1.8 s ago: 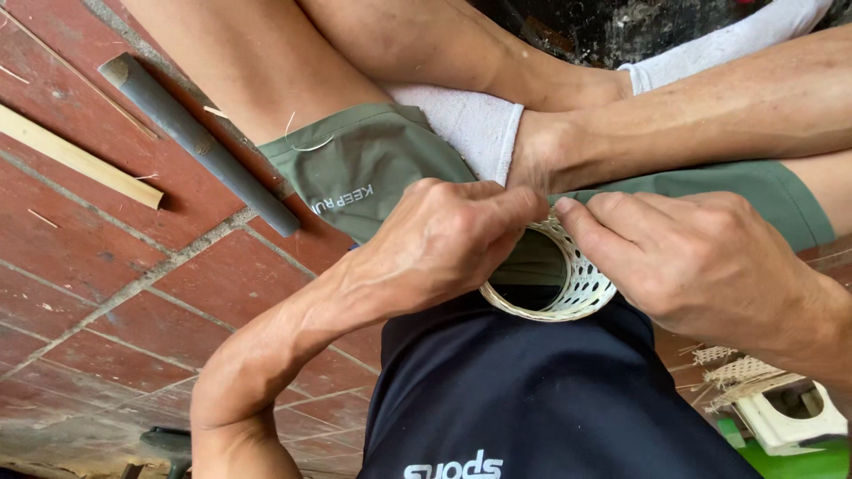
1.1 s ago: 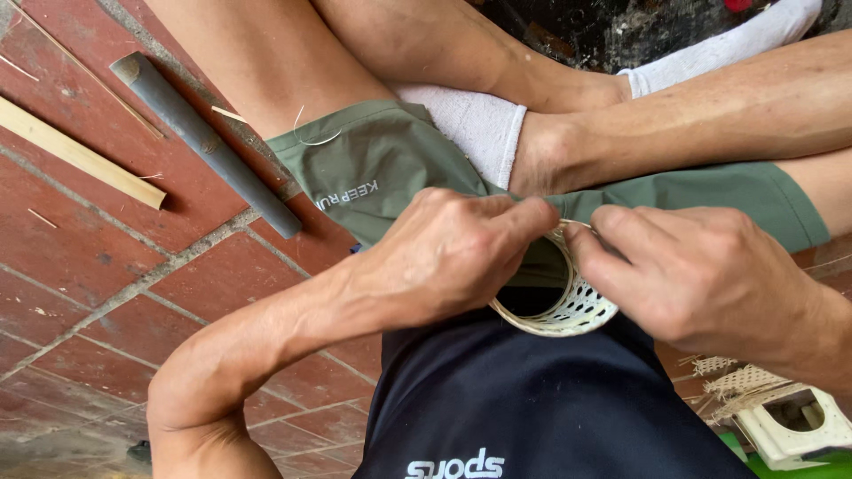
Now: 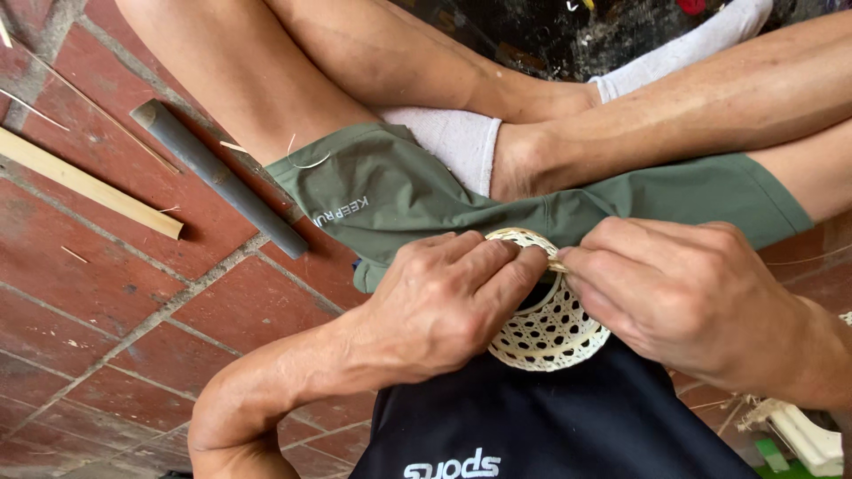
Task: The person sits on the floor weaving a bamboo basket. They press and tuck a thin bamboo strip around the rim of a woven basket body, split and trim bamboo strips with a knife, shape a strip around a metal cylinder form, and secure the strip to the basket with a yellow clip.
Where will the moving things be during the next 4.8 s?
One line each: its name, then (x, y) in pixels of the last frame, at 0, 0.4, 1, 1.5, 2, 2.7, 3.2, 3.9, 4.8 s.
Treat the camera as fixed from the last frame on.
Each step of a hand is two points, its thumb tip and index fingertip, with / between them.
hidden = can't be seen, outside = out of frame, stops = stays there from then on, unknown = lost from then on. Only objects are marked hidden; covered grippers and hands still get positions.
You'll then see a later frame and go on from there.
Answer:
woven bamboo basket body: (546, 303) (549, 296) outside (448, 1) (443, 6) (439, 6) (429, 0) outside (536, 112)
left hand: (515, 302)/(545, 248) (514, 301)/(542, 251) outside outside outside outside outside outside (392, 192)/(431, 45)
right hand: (570, 286)/(571, 260) (580, 263)/(582, 240) outside (484, 63)/(496, 60) (483, 63)/(494, 66) outside outside outside (498, 55)/(438, 55)

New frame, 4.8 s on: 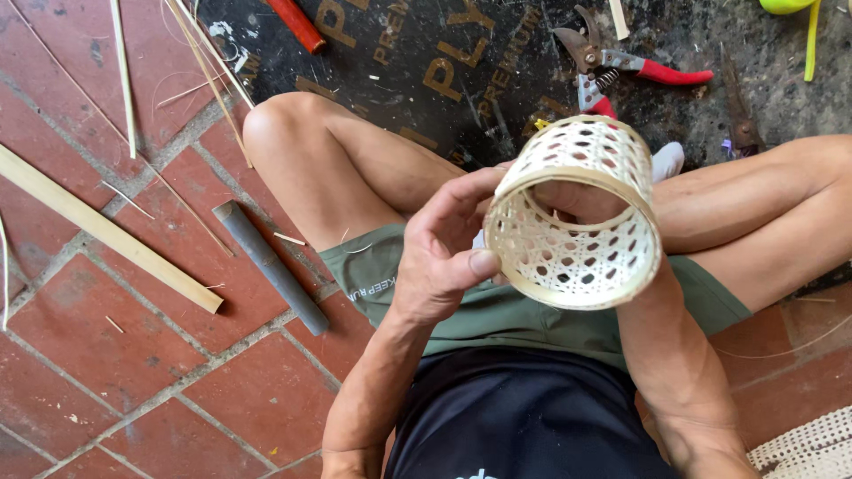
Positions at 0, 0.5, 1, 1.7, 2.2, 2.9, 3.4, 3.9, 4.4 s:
woven bamboo basket body: (575, 213) (570, 192) (542, 245) (542, 266) (563, 264) (514, 271) (524, 326) (522, 305) (472, 121)
left hand: (492, 257)/(503, 171) (448, 177)/(464, 140) (453, 200)/(493, 209) (453, 225)/(484, 215) (463, 237)/(479, 244) (513, 320)/(518, 304) (501, 319)/(508, 298) (496, 346)/(518, 323) (455, 172)/(463, 155)
right hand: (548, 180)/(502, 176) (612, 153)/(577, 157) (615, 184)/(565, 192) (600, 211)/(564, 210) (620, 231)/(592, 194) (552, 309)/(550, 293) (559, 313)/(547, 283) (598, 325)/(573, 301) (504, 89)/(501, 88)

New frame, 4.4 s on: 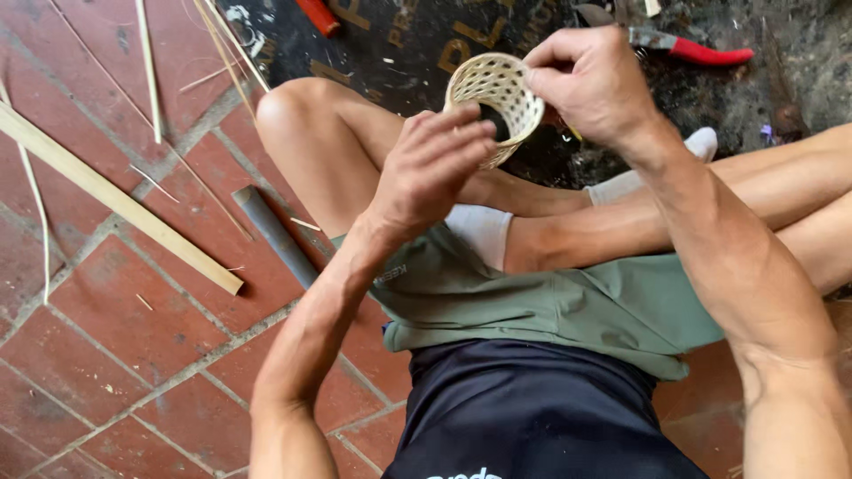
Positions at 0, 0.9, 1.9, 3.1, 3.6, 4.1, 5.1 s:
woven bamboo basket body: (494, 106) (477, 67) (509, 123) (519, 94) (516, 81) (507, 84) (498, 75)
left hand: (473, 160)/(482, 141) (444, 31)/(434, 31) (493, 150)/(481, 116) (500, 45)/(497, 37) (490, 35)/(493, 8) (496, 32)/(489, 6) (472, 8)/(489, 3)
right hand: (529, 72)/(525, 72) (517, 67)/(519, 66) (507, 156)/(510, 155) (542, 46)/(543, 50) (529, 26)/(524, 30) (488, 22)/(473, 16) (523, 32)/(514, 23)

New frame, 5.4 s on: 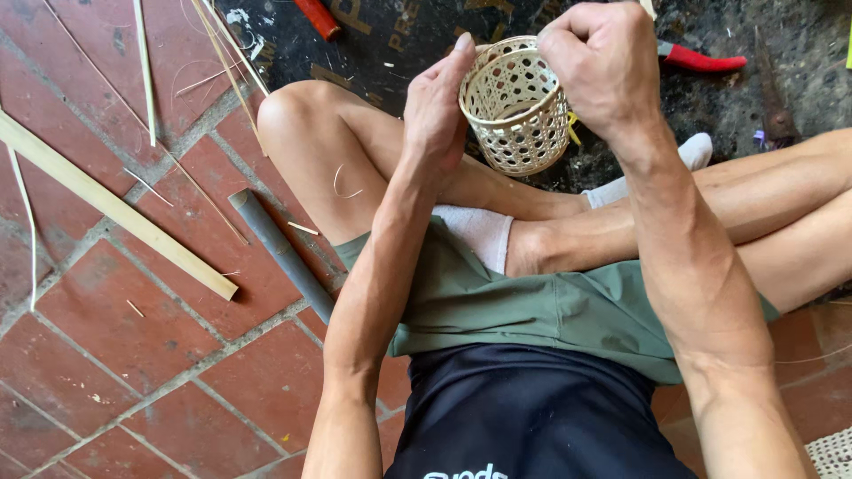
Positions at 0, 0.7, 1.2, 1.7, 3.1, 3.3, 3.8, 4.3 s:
woven bamboo basket body: (516, 106) (505, 98) (506, 96) (505, 95) (537, 148) (525, 149) (527, 154) (542, 128)
left hand: (465, 27)/(498, 33) (485, 41)/(493, 42) (468, 86)/(452, 59) (472, 105)/(467, 92) (470, 186)/(461, 139) (465, 182)/(457, 135) (467, 181)/(459, 142) (461, 163)/(456, 126)
right hand: (555, 35)/(542, 44) (510, 28)/(500, 30) (557, 59)/(553, 60) (541, 87)/(547, 82) (590, 187)/(619, 117) (581, 192)/(617, 123) (600, 221)/(622, 140) (619, 160)/(624, 113)

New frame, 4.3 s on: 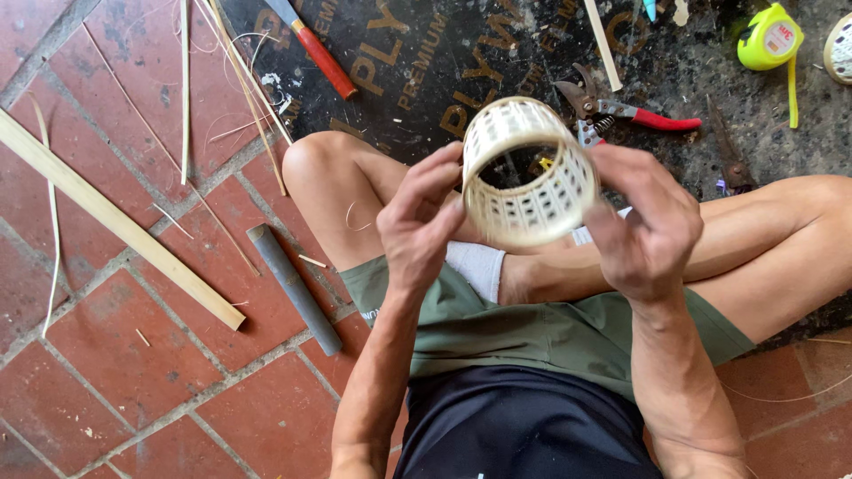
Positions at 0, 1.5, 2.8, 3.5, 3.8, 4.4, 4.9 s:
woven bamboo basket body: (527, 172) (481, 161) (496, 172) (499, 168) (505, 137) (500, 112) (493, 87)
left hand: (461, 201)/(456, 170) (449, 170)/(446, 171) (479, 148)/(471, 142) (473, 180)/(459, 170) (474, 150)/(465, 150) (476, 134)/(461, 129) (467, 117)/(448, 103)
right hand: (588, 196)/(592, 160) (521, 149)/(520, 154) (516, 150)/(514, 141) (530, 174)/(537, 162) (527, 143)/(535, 130) (519, 129)/(525, 103) (518, 105)/(520, 84)

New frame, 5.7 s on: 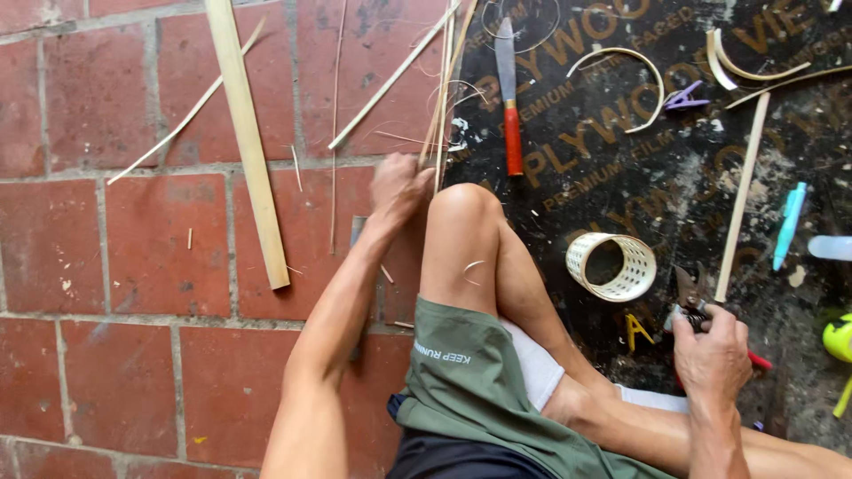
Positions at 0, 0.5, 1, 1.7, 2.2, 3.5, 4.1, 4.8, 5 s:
red-handled pruning shears: (696, 317) (697, 313) (698, 321) (699, 323) (699, 330) (782, 258) (731, 131) (694, 300) (736, 321)
long pale bamboo strip: (445, 93) (445, 93) (445, 93) (415, 44) (415, 109) (538, 157) (497, 178) (312, 177) (381, 209)
thin brown bamboo strip: (446, 82) (434, 101) (443, 104) (477, 125) stops
left hand: (427, 159)/(412, 157) (430, 138)/(436, 153) (427, 153)/(423, 156) (440, 115)/(439, 114) (416, 136)/(404, 101) (395, 247)/(399, 248) (332, 285)/(337, 290) (325, 243)/(327, 222) (405, 269)/(416, 255)
right hand: (673, 312)/(705, 305) (676, 314)/(709, 301) (679, 319)/(709, 306) (680, 319)/(711, 304) (697, 310)/(719, 304) (735, 277)/(740, 249) (676, 160)/(683, 146) (671, 294)/(725, 257) (579, 155)/(601, 145)

